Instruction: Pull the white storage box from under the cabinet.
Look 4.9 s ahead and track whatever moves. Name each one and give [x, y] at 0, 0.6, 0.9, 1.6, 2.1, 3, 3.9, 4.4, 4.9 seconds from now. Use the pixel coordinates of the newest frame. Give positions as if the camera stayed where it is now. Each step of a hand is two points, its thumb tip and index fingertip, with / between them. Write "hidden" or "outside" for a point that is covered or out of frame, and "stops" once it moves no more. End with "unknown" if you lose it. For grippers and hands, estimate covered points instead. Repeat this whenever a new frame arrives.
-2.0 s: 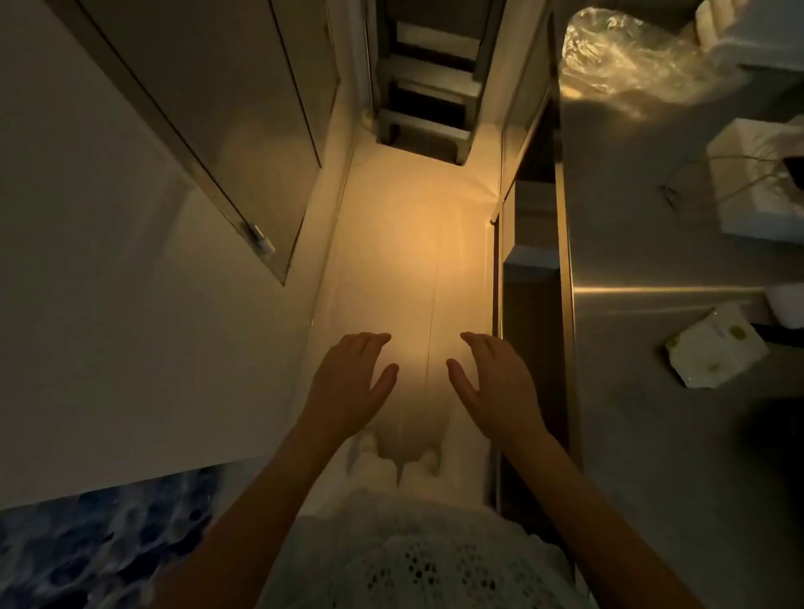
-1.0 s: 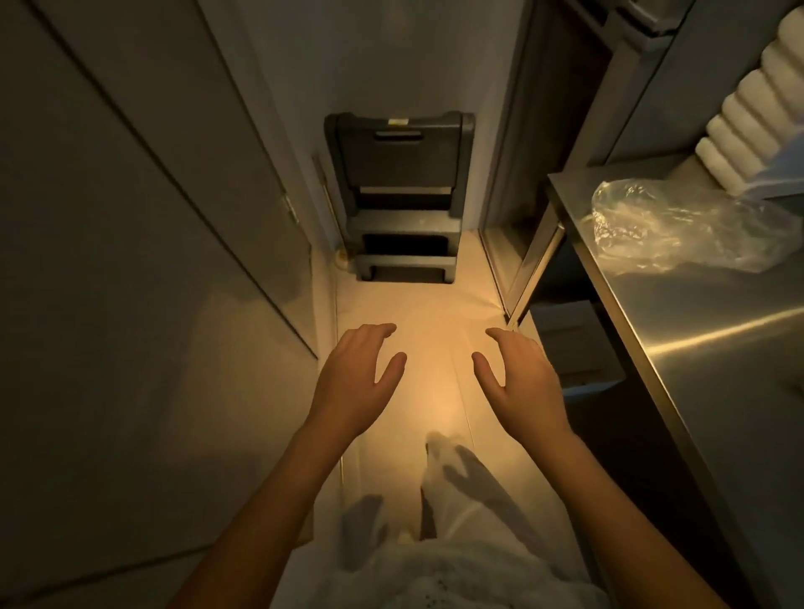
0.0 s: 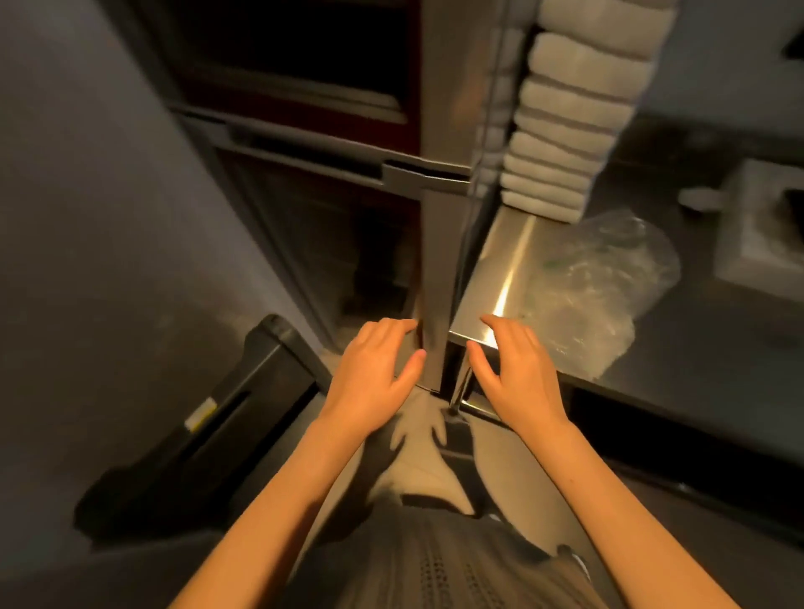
white storage box: [524, 386] [524, 386] [524, 386] [524, 386] [524, 386] [524, 386] [525, 392] [529, 411] [525, 409]
left hand: [419, 349]/[414, 322] [482, 422]/[492, 404] [507, 439]/[509, 424] [509, 419]/[510, 409] [511, 419]/[510, 406] [503, 426]/[504, 415] [501, 413]/[504, 410] [504, 431]/[508, 430] [492, 410]/[483, 398]
right hand: [471, 343]/[481, 321] [549, 458]/[574, 442] [567, 470]/[590, 461] [531, 419]/[545, 417] [527, 417]/[532, 422] [517, 430]/[529, 423] [524, 435]/[528, 421] [529, 447]/[529, 442] [549, 440]/[567, 431]

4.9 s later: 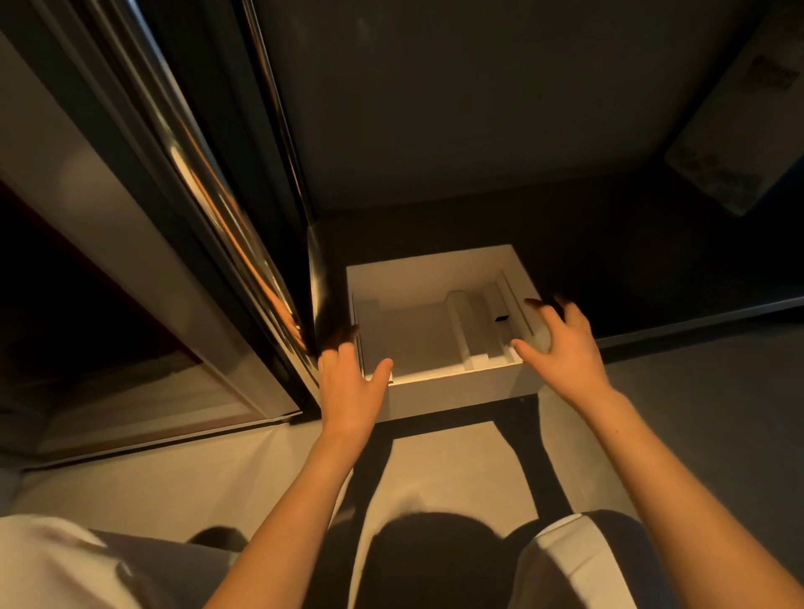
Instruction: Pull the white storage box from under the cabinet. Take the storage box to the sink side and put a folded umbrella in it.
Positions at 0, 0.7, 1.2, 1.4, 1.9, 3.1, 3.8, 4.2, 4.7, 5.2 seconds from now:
white storage box: [443, 329] [456, 337] [549, 327] [683, 335] hidden hidden hidden hidden hidden hidden
left hand: [388, 357]/[359, 347] [378, 381]/[358, 344] [443, 344]/[433, 278] [566, 329]/[563, 196] unknown
right hand: [514, 341]/[529, 307] [545, 383]/[540, 335] [684, 426]/[722, 342] outside unknown

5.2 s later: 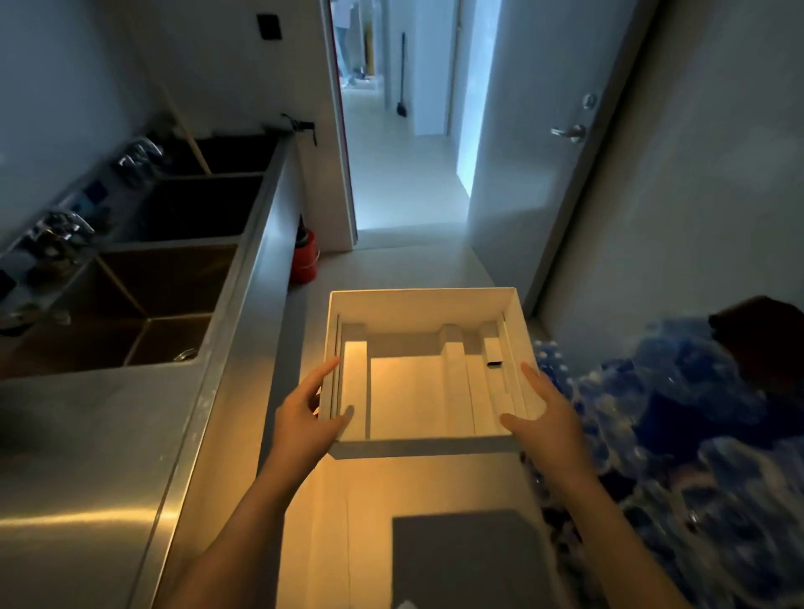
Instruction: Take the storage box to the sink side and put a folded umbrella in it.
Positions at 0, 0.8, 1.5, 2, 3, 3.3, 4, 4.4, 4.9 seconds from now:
white storage box: [428, 370] [352, 175] [321, 126] [280, 118] [272, 127] [273, 124] [275, 124] stops
left hand: [356, 411]/[338, 355] [311, 201]/[304, 168] [306, 149]/[287, 131] [279, 138]/[258, 124] [282, 140]/[264, 131] [280, 135]/[262, 124] [285, 140]/[264, 128] stops
right hand: [503, 418]/[524, 365] [392, 198]/[401, 174] [352, 130]/[346, 114] [306, 119]/[296, 105] [288, 128]/[274, 120] [287, 126]/[271, 117] [291, 124]/[274, 112] [295, 121]/[280, 108] [295, 120]/[280, 108]

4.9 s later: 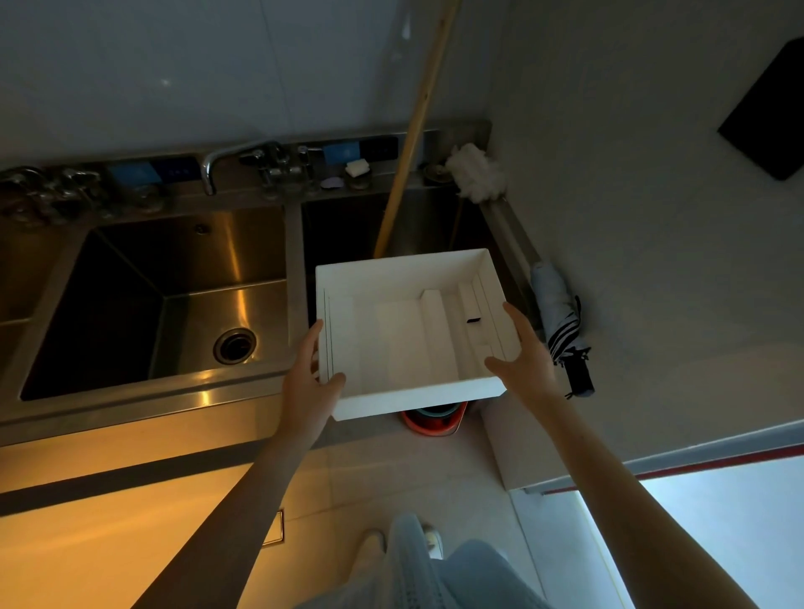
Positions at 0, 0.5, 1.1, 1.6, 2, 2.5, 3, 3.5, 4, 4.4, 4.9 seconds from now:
folded grey umbrella with black stripes: [560, 323] [560, 323] [560, 316] [556, 318] [553, 319] [570, 259] [420, 290] [398, 311] [400, 331] stops
right hand: [488, 361]/[506, 305] [489, 342]/[512, 300] [555, 353]/[584, 329] [548, 359]/[581, 330] [548, 351]/[572, 335] [559, 308]/[585, 280] [455, 324]/[445, 282] [432, 337]/[421, 302] [435, 367]/[422, 324] [469, 314]/[464, 293] [496, 343]/[488, 308]

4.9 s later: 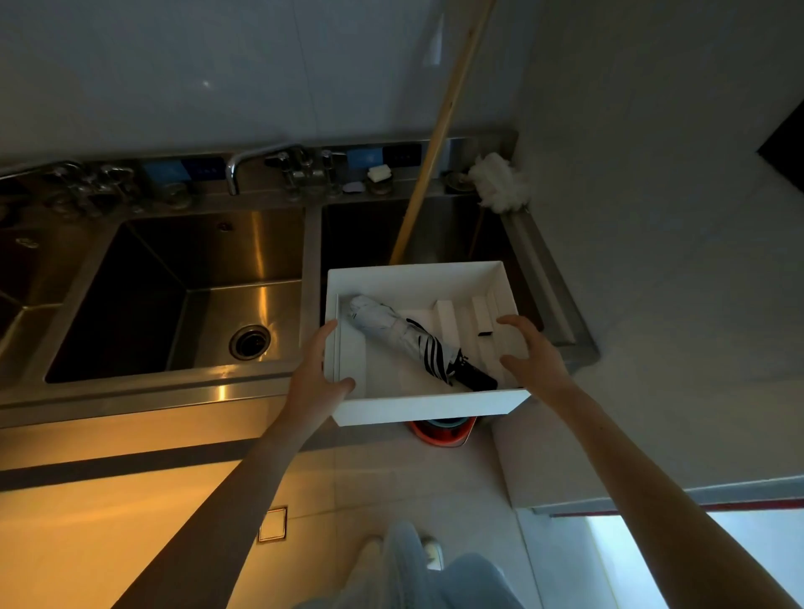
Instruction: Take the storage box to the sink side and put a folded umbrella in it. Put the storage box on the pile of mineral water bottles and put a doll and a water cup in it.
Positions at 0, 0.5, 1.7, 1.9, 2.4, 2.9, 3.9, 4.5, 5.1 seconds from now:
white storage box: [423, 342] [425, 341] [47, 484] outside outside outside hidden hidden outside
folded grey umbrella with black stripes: [415, 343] [417, 343] [44, 505] outside outside outside hidden hidden outside
left hand: [356, 382]/[335, 318] [346, 379]/[337, 323] outside outside outside outside unknown
right hand: [507, 360]/[500, 324] [515, 374]/[498, 316] [215, 417]/[143, 346] [93, 495]/outside outside outside unknown

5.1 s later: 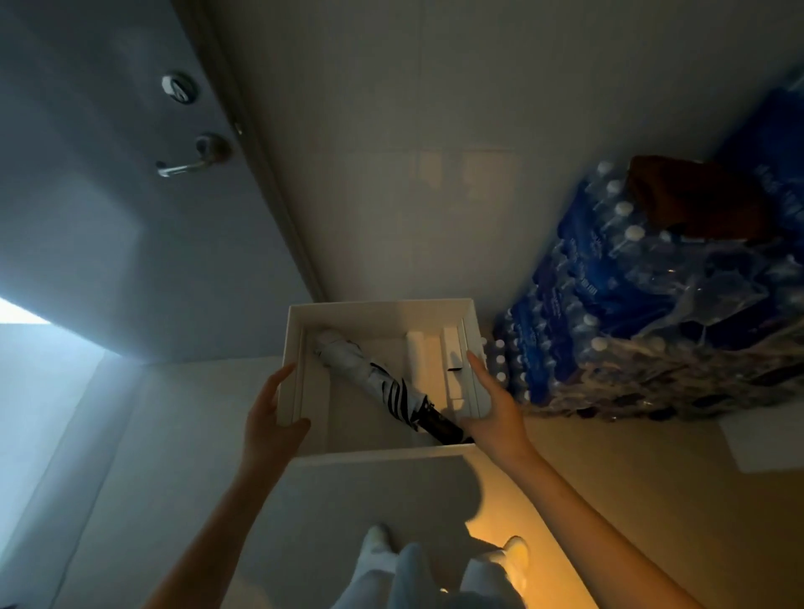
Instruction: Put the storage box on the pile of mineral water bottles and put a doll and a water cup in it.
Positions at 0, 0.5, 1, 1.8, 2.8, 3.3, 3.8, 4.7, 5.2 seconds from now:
white storage box: [383, 379] [364, 356] [535, 297] outside outside outside outside outside outside
folded grey umbrella with black stripes: [386, 385] [361, 363] [521, 298] outside outside outside outside outside outside
left hand: [303, 429]/[298, 370] [280, 396]/[276, 334] [439, 295]/[440, 226] outside outside outside outside outside outside
right hand: [452, 417]/[470, 355] [428, 407]/[456, 343] [613, 372]/[683, 300] outside outside outside outside outside outside

